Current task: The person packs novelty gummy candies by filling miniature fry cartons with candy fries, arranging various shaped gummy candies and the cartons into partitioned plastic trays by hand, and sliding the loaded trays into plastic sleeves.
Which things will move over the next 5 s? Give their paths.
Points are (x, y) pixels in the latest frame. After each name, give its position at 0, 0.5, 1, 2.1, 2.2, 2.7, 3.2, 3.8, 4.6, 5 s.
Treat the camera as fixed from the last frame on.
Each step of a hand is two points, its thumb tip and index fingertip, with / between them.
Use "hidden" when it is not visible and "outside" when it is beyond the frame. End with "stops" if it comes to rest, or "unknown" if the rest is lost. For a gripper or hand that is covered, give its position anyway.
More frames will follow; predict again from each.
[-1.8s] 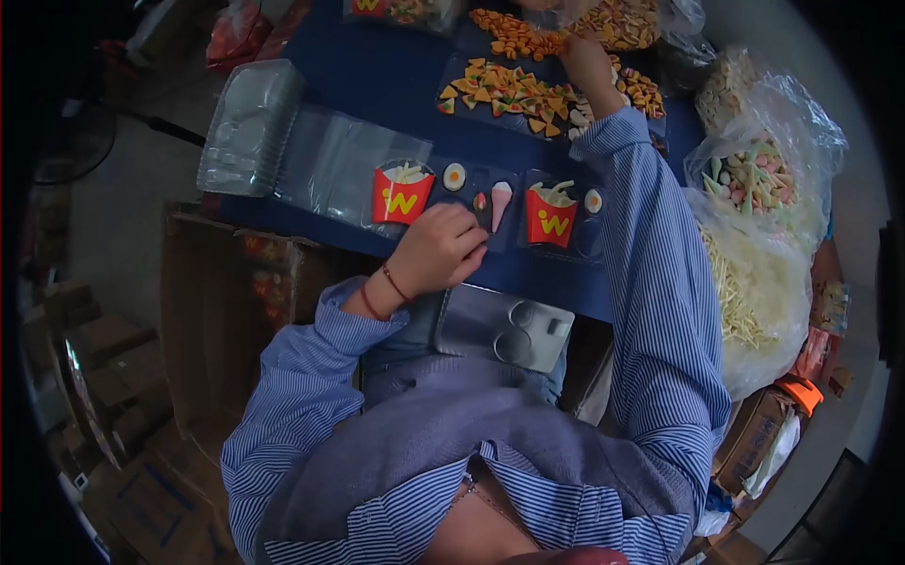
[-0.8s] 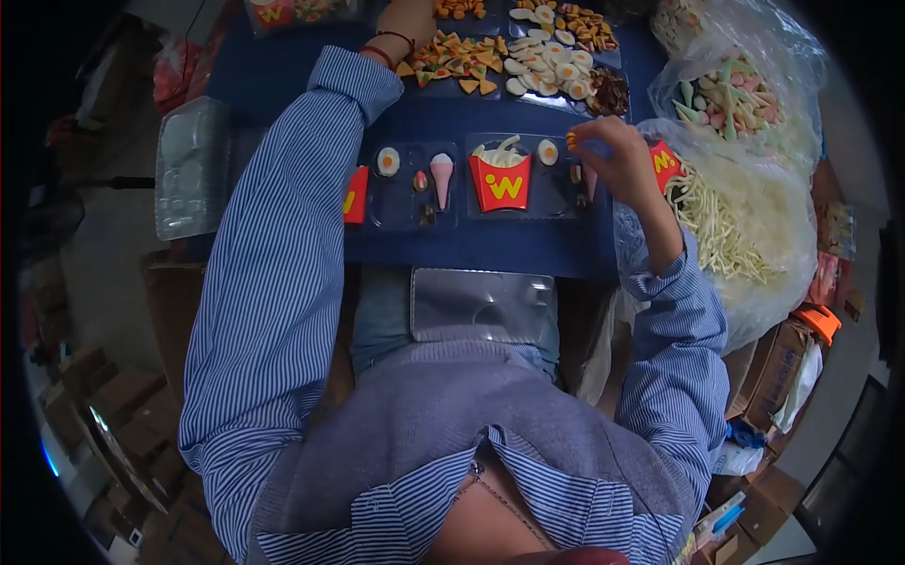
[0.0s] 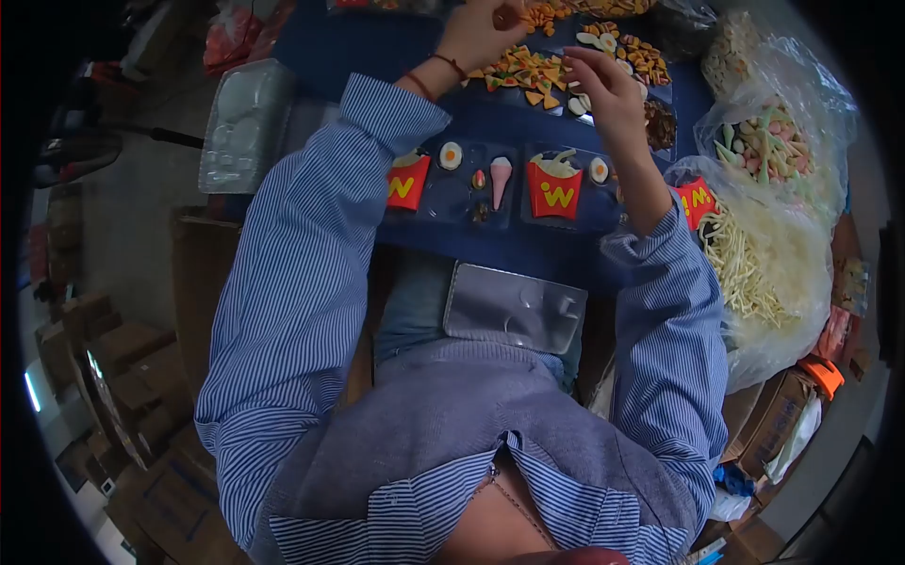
orange hot dog gummy: hidden (465, 100) (466, 133) (473, 168) stops
pizza slice gummy: hidden hidden hidden (540, 104) (542, 111) (458, 227) (447, 219) stops
left hand: (536, 31)/(529, 22) (465, 109)/(464, 99) (460, 124)/(468, 116) (530, 99)/(525, 93) (533, 99)/(528, 90) (493, 134)/(485, 125) (436, 209)/(436, 202) (436, 225)/(440, 210) (442, 87)/(434, 81) (444, 147)/(438, 141)
right hand: (567, 66)/(565, 54) (484, 106)/(484, 95) (481, 137)/(488, 125) (544, 96)/(552, 97) (551, 102)/(549, 106) (469, 214)/(468, 204) (467, 217)/(473, 207) (488, 210)/(469, 208) (457, 88)/(459, 79) (465, 182)/(469, 173)

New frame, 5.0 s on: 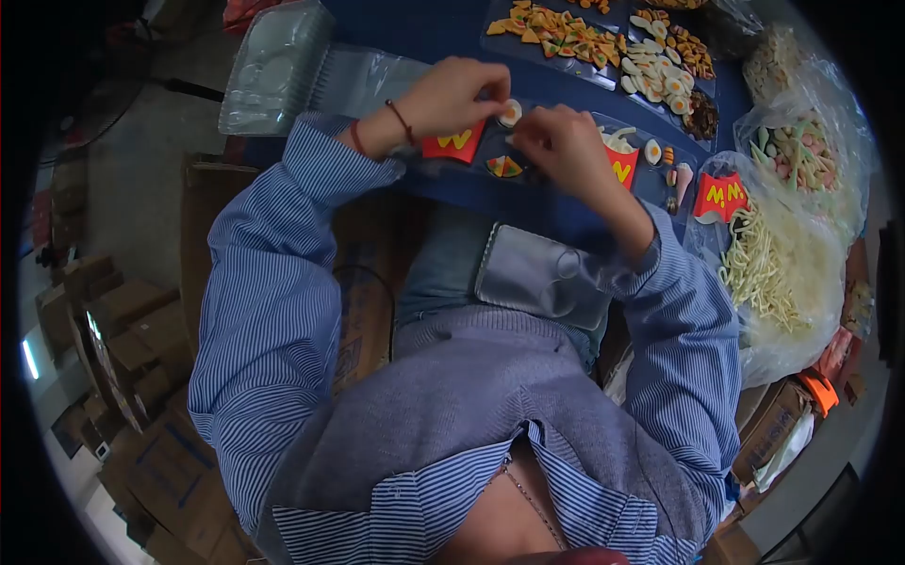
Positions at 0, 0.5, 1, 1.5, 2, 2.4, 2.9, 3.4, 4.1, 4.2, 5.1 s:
pizza slice gummy: (511, 140) (516, 169) (516, 169) (516, 169) (516, 169) (516, 169) (516, 169) hidden hidden hidden hidden
pizza slice gummy: (505, 109) (491, 164) (485, 161) (485, 161) (485, 161) (485, 161) (485, 161) hidden hidden hidden hidden
pizza slice gummy: hidden (555, 54) (541, 75) (507, 148) (512, 158) (512, 158) (512, 158) hidden hidden hidden hidden
pizza slice gummy: hidden hidden hidden (503, 121) (495, 146) (499, 155) (493, 152) hidden hidden hidden hidden
pizza slice gummy: hidden hidden hidden hidden hidden hidden (649, 102) (664, 208) hidden hidden hidden
pizza slice gummy: hidden hidden hidden hidden hidden hidden hidden (643, 151) (575, 140) (544, 130) (650, 207)
left hand: (500, 102)/(493, 95) (488, 183)/(492, 163) (528, 38)/(527, 30) (498, 132)/(495, 125) (478, 158)/(484, 153) (487, 181)/(490, 169) (519, 35)/(517, 24) (642, 152)/(642, 142) (578, 144)/(581, 137) (552, 123)/(554, 117) (630, 214)/(645, 204)
right hand: (519, 140)/(524, 132) (553, 63)/(554, 58) (549, 72)/(550, 67) (512, 149)/(512, 137) (552, 42)/(562, 39) (544, 49)/(551, 42) (646, 96)/(645, 89) (660, 202)/(666, 198) (585, 42)/(588, 37) (576, 44)/(581, 37) (660, 197)/(668, 194)

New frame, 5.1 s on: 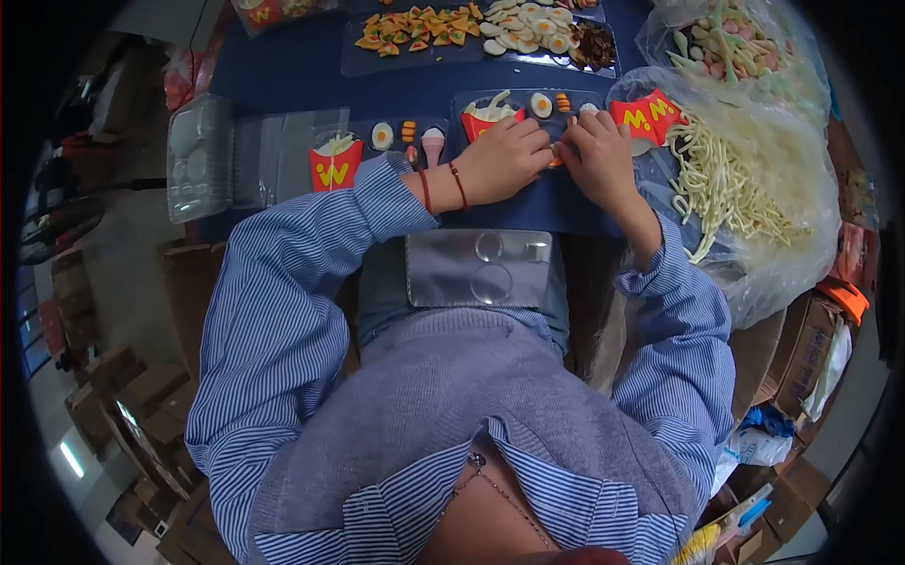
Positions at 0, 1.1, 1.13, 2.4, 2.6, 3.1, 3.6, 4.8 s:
pizza slice gummy: (553, 160) hidden hidden (529, 164) (529, 164) (529, 164) (529, 164) hidden
pizza slice gummy: hidden hidden hidden hidden hidden (411, 69) (460, 104) (518, 151)
left hand: (533, 175)/(542, 158) (528, 182)/(545, 169) (527, 183)/(545, 168) (421, 40)/(408, 44) (418, 47)/(406, 48) (409, 64)/(410, 60) (453, 99)/(448, 90) (510, 165)/(519, 139)
right hand: (563, 145)/(569, 138) (711, 278)/(716, 279) (706, 282)/(711, 283) (453, 36)/(456, 29) (450, 34)/(453, 30) (668, 259)/(650, 238) (461, 35)/(470, 26) (463, 21)/(458, 14)

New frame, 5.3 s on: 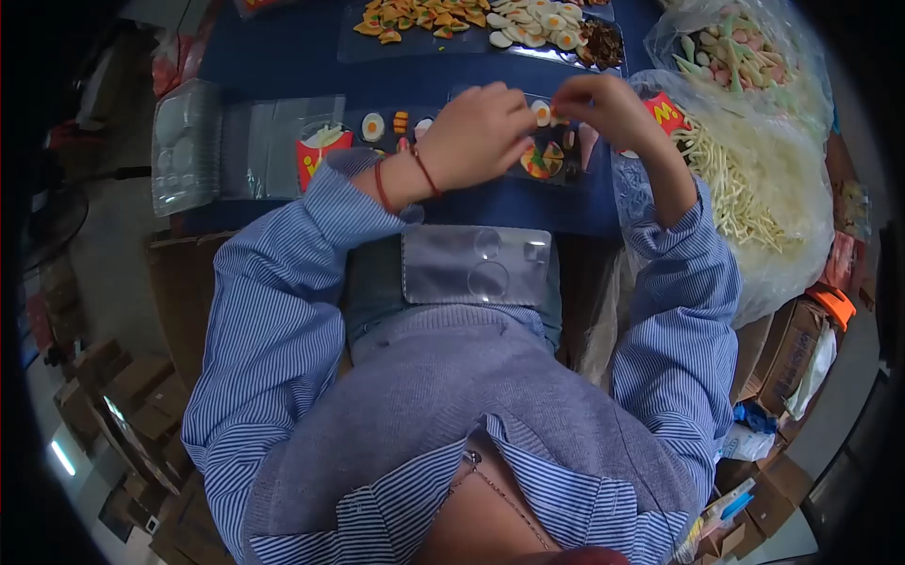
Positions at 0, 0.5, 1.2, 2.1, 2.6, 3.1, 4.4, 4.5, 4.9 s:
clear tray of gummy candies: (368, 145) (368, 145) (368, 145) (368, 145) (368, 145) (368, 145) (368, 145) (359, 150) (353, 122)
clear plastic tray lid: (477, 266) (477, 266) (477, 266) (470, 278) (516, 116) (525, 142) stops
clear plastic tray lid: hidden hidden hidden hidden (475, 274) (466, 260) (351, 152) (347, 151) (344, 125)
pizza slice gummy: (553, 116) (547, 144) (545, 136) (545, 136) hidden hidden hidden hidden hidden
left hand: (520, 147)/(526, 126) (510, 189)/(535, 161) (431, 189)/(413, 116) (504, 188)/(504, 133) (460, 278)/(465, 244) (454, 310)/(466, 271) (288, 179)/(271, 168) (284, 175)/(261, 165) (273, 164)/(268, 172)
right hand: (558, 108)/(554, 103) (564, 160)/(558, 140) (538, 200)/(548, 145) (472, 315)/(454, 261) (515, 154)/(492, 91) (503, 277)/(492, 225) (362, 191)/(344, 128) (353, 195)/(326, 129) (343, 164)/(318, 100)

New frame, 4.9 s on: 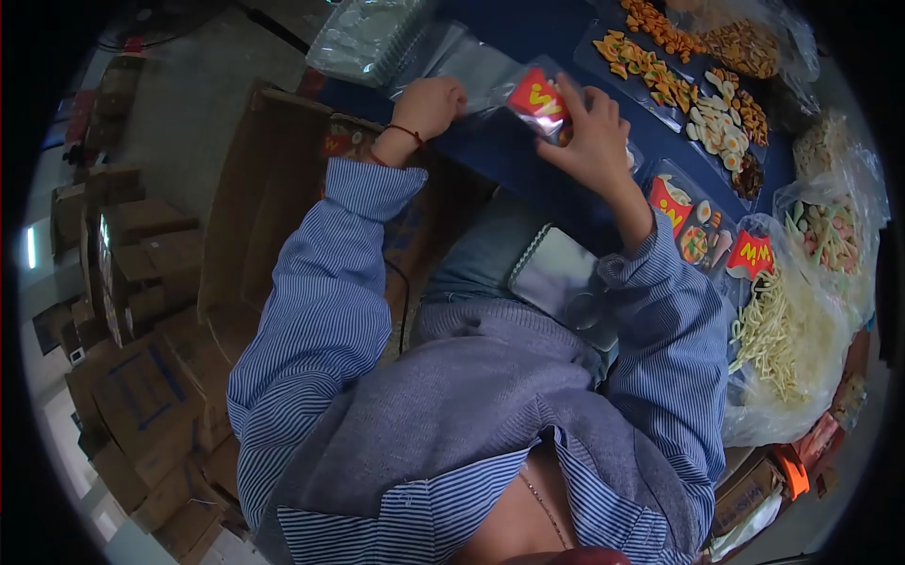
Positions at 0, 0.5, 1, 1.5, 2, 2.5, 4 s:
clear tray of gummy candies: (568, 117) (600, 118) (543, 161) (530, 123) (518, 119) (533, 110) (530, 123)
clear plastic tray lid: (568, 116) (601, 119) (543, 158) (528, 120) (517, 119) (534, 111) (527, 125)
clear plastic sleeve: (478, 76) (484, 98) (484, 87) (465, 83) (470, 81) (504, 95) (526, 128)
left hand: (465, 97)/(453, 101) (488, 104)/(482, 113) (475, 106)/(456, 99) (450, 128)/(445, 115) (497, 97)/(482, 87) (599, 163)/(592, 155) (474, 188)/(495, 203)
right hand: (540, 144)/(557, 79) (584, 123)/(602, 70) (537, 189)/(520, 114) (512, 149)/(506, 85) (527, 133)/(566, 78) (581, 146)/(597, 126) (487, 215)/(491, 201)

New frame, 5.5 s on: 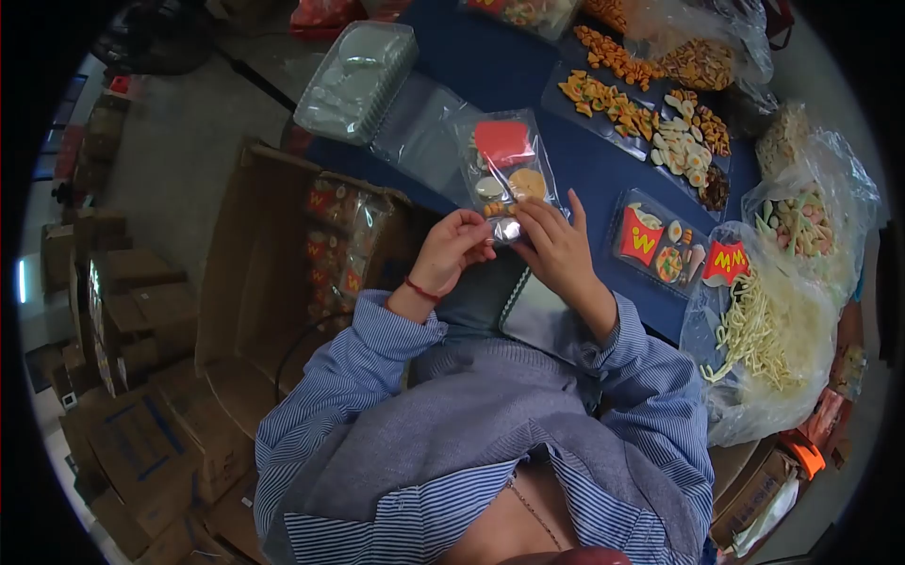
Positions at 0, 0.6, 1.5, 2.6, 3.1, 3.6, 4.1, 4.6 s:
clear tray of gummy candies: (509, 172) outside hidden hidden hidden hidden hidden hidden
clear tray of gummy candies: (662, 247) (662, 247) (600, 233) (537, 222) (521, 210) (499, 166) (488, 163) (494, 171)
clear plastic tray lid: (662, 247) (662, 247) (600, 230) (537, 219) (521, 207) (499, 163) (488, 163) (494, 171)
clear plastic tray lid: (509, 172) outside hidden hidden hidden hidden hidden hidden
clear plastic sleeve: (506, 169) outside hidden hidden hidden hidden hidden hidden
clear plastic sleeve: (424, 130) (424, 130) (455, 145) (452, 139) (455, 133) (450, 132) (438, 121) (453, 140)
left hand: (481, 218)/(483, 220) (483, 6)/outside (458, 170)/(453, 174) (451, 163)/(448, 137) (456, 164)/(445, 150) (424, 171)/(422, 156) (466, 140)/(458, 138) (491, 159)/(480, 157)
right hand: (516, 245)/(517, 212) (632, 212)/(641, 176) (585, 268)/(592, 200) (538, 258)/(518, 189) (521, 248)/(493, 184) (483, 203)/(472, 140) (469, 184)/(475, 125) (544, 175)/(579, 142)

